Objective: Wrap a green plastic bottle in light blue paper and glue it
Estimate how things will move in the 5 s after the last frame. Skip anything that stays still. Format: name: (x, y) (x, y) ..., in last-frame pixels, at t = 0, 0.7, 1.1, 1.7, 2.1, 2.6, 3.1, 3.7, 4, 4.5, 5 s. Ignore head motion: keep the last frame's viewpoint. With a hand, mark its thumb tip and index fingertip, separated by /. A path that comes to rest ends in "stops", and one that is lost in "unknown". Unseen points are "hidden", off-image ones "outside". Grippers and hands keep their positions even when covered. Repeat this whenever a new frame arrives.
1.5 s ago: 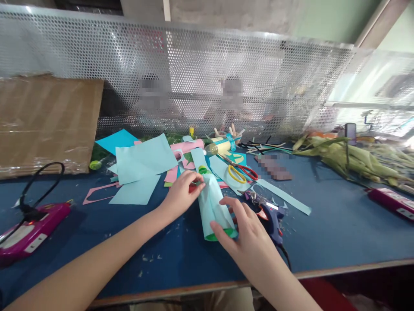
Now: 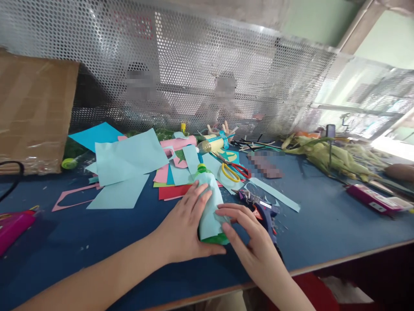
dark blue hot glue gun: (261, 213) (263, 209) (285, 196) (258, 176) (245, 173) (239, 172) (237, 169) (235, 166) (234, 166) (235, 168) (239, 172)
left hand: (223, 253)/(216, 192) (216, 236)/(220, 197) (220, 240)/(220, 197) (221, 242)/(213, 196) (219, 237)/(213, 198) (218, 237)/(219, 199) (219, 236)/(221, 203) stops
right hand: (224, 225)/(215, 217) (259, 210)/(275, 228) (281, 197)/(276, 198) (245, 180)/(245, 189) (236, 180)/(239, 185) (232, 180)/(238, 187) (231, 178)/(238, 183) (229, 175)/(231, 176) (228, 175)/(229, 173) (230, 178)/(232, 178) (234, 184)/(240, 184)

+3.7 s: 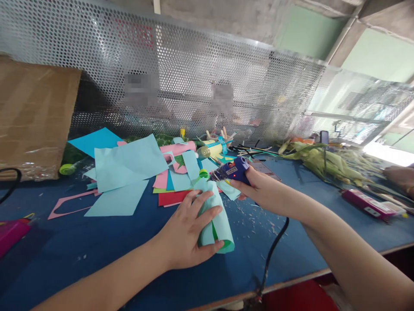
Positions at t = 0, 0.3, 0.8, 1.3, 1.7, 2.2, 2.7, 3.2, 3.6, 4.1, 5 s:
dark blue hot glue gun: (235, 172) (235, 172) (236, 174) (240, 178) (240, 178) (243, 181) (241, 174) (244, 179) (247, 184) (250, 184) (254, 187)
right hand: (230, 181)/(232, 182) (229, 181)/(230, 179) (231, 184)/(233, 184) (235, 190)/(240, 190) (236, 189)/(240, 192) (240, 194)/(243, 191) (235, 185)/(238, 182) (239, 192)/(245, 192) (245, 199)/(257, 202) (246, 197)/(257, 201) (251, 205)/(265, 208)

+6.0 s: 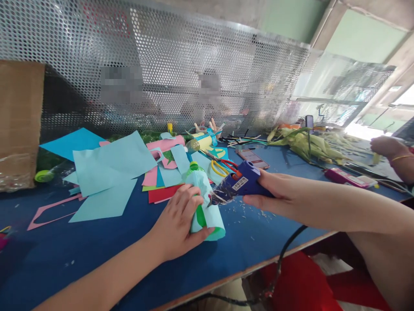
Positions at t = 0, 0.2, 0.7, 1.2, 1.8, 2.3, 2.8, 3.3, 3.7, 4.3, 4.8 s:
light blue wrapping paper sheet: (208, 209) (208, 210) (208, 209) (208, 209) (208, 209) (208, 209) (208, 208) (206, 209) (207, 209) (215, 210) (217, 211)
dark blue hot glue gun: (245, 182) (247, 184) (240, 180) (248, 187) (252, 193) (253, 198) (261, 169) (255, 190) (251, 202) stops
left hand: (211, 226)/(207, 207) (212, 226)/(206, 208) (211, 227)/(206, 208) (215, 228)/(207, 208) (216, 231)/(208, 208) (214, 229)/(207, 207) (213, 229)/(206, 208) (213, 228)/(206, 210) (213, 228)/(206, 209) (210, 256)/(204, 203) (186, 185)/(177, 179)
right hand: (243, 198)/(264, 199) (244, 203)/(263, 204) (239, 197)/(263, 200) (246, 206)/(267, 208) (252, 212)/(265, 218) (256, 217)/(260, 223) (254, 179)/(256, 188) (247, 191)/(252, 186) (222, 170)/(227, 174) (188, 169)/(199, 172) (190, 168)/(199, 173)

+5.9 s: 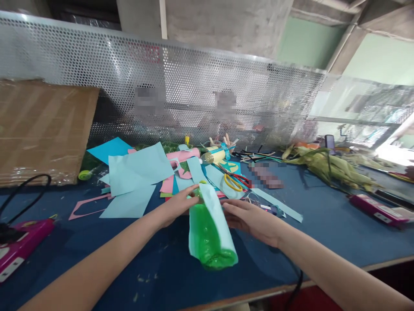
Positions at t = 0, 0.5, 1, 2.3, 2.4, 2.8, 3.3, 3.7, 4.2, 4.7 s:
green plastic bottle: (211, 232) (218, 238) (221, 243) (224, 245) (220, 241) (226, 229) (217, 222) (218, 225) (223, 229) (218, 242)
light blue wrapping paper sheet: (217, 226) (221, 226) (224, 232) (225, 238) (225, 235) (231, 223) (220, 220) (220, 223) (224, 226) (219, 239)
left hand: (206, 198)/(205, 186) (200, 193)/(207, 189) (200, 188)/(206, 187) (210, 202)/(206, 193) (208, 196)/(204, 190) (198, 188)/(206, 188) (203, 192)/(225, 200) (207, 193)/(215, 191) (207, 198)/(204, 191) (200, 206)/(217, 203)
right hand: (220, 204)/(215, 203) (219, 206)/(214, 203) (221, 209)/(217, 204) (218, 212)/(215, 201) (217, 211)/(215, 200) (224, 203)/(219, 197) (220, 199)/(223, 187) (218, 199)/(227, 185) (222, 200)/(228, 185) (216, 214)/(213, 201)

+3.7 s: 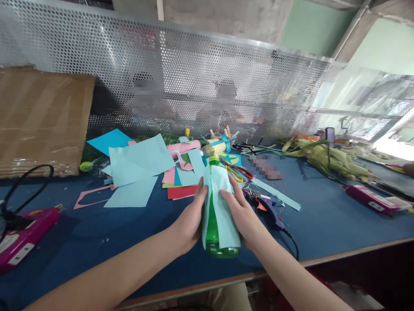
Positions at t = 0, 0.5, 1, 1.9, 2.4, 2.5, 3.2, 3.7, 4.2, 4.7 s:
green plastic bottle: (219, 213) (224, 216) (220, 227) (219, 227) (219, 230) stops
light blue wrapping paper sheet: (221, 211) (225, 213) (221, 225) (220, 226) (219, 228) stops
left hand: (209, 183)/(216, 181) (209, 187)/(206, 181) (202, 194)/(219, 192) (199, 196)/(217, 195) (196, 194)/(210, 190) (195, 193)/(211, 190) (201, 194)/(204, 188) (203, 194)/(203, 188) (208, 194)/(204, 187) (215, 191)/(202, 190)
right hand: (220, 188)/(228, 175) (224, 188)/(229, 175) (218, 201)/(215, 190) (222, 205)/(211, 187) (219, 206)/(205, 186) (220, 206)/(206, 186) (218, 210)/(203, 189) (219, 211)/(202, 190) (221, 211)/(205, 188) (222, 208)/(206, 184)

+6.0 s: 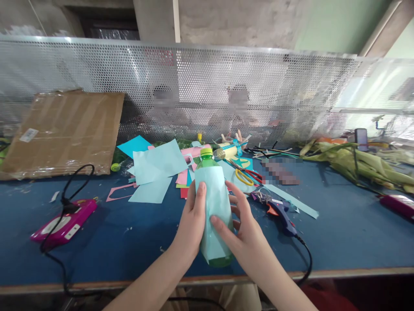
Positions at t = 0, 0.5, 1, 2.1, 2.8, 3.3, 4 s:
green plastic bottle: (214, 210) (211, 207) (223, 207) (225, 204) (218, 208) (222, 225) (214, 223)
light blue wrapping paper sheet: (214, 213) (212, 209) (224, 206) (225, 204) (218, 208) (222, 227) (213, 227)
left hand: (202, 180)/(198, 179) (188, 183)/(206, 179) (217, 217)/(205, 187) (199, 213)/(200, 193) (198, 219)/(192, 201) (207, 223)/(208, 210) (200, 216)/(201, 215)
right hand: (215, 216)/(223, 186) (213, 217)/(217, 186) (229, 197)/(230, 178) (227, 215)/(220, 198) (228, 240)/(226, 244) (208, 211)/(202, 220) (204, 219)/(197, 225)

